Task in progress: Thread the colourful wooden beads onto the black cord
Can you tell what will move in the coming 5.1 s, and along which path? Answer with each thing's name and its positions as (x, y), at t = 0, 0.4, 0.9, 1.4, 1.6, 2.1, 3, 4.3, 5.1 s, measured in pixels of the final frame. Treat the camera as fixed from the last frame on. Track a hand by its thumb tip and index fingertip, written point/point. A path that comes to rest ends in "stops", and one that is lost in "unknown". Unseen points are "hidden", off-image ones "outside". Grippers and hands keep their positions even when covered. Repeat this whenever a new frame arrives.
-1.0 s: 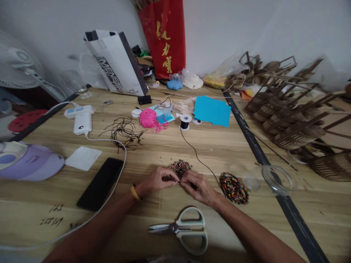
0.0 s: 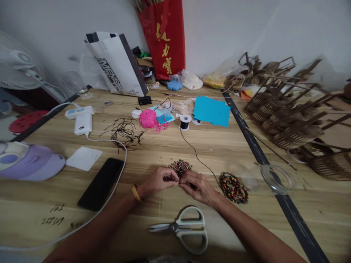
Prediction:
left hand: (178, 185)/(178, 183) (178, 184)/(178, 184) (178, 183)/(178, 183) (178, 183)/(180, 184) (179, 183)/(179, 184) (179, 184)/(178, 184) (178, 180)/(177, 182) (189, 180)/(189, 160) (181, 165)/(186, 157)
right hand: (181, 185)/(181, 187) (181, 185)/(181, 187) (182, 185)/(181, 187) (182, 185)/(182, 187) (182, 186)/(181, 187) (181, 187)/(181, 187) (182, 184)/(181, 185) (191, 164)/(189, 167) unknown

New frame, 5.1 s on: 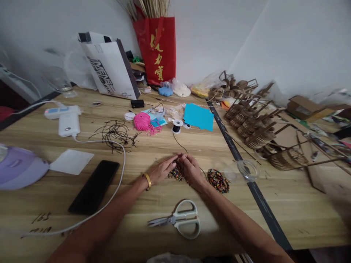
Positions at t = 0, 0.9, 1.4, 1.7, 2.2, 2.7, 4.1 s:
left hand: (177, 164)/(180, 156) (185, 175)/(178, 182) (183, 172)/(178, 180) (176, 168)/(172, 177) (166, 162)/(164, 172) (176, 174)/(171, 183) (179, 181)/(177, 176)

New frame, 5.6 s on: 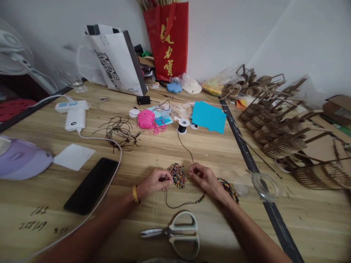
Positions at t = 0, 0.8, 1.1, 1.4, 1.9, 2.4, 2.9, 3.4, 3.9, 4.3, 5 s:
black cord: (200, 200) (192, 202) (192, 202) (192, 202) (196, 202) (195, 202) (195, 202) (204, 185) stops
left hand: (175, 184)/(172, 184) (168, 186)/(167, 189) (165, 184)/(166, 186) (167, 184)/(168, 186) (170, 186)/(167, 187) (170, 186)/(167, 184) (169, 186)/(170, 183) (171, 185)/(169, 185) (174, 187)/(172, 186) stops
right hand: (189, 174)/(190, 175) (185, 190)/(184, 187) (184, 188)/(183, 186) (183, 187)/(182, 186) (189, 181)/(186, 183) (187, 181)/(183, 183) (185, 183)/(183, 184) (177, 188)/(175, 188) stops

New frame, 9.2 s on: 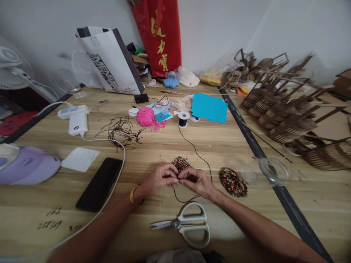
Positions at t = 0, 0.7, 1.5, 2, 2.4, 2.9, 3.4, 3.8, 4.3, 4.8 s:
black cord: (211, 177) (212, 177) (212, 178) (210, 178) (211, 173) (214, 168) stops
small wooden bead: (179, 180) (179, 181) (179, 183) (178, 183) (170, 186) stops
right hand: (180, 182)/(180, 181) (180, 182)/(181, 182) (181, 184)/(180, 186) (181, 183)/(180, 185) (186, 175)/(185, 176) (187, 173)/(185, 174) (187, 176)/(184, 176) (187, 176)/(182, 175) (189, 175)/(185, 177) (187, 176)/(185, 177)

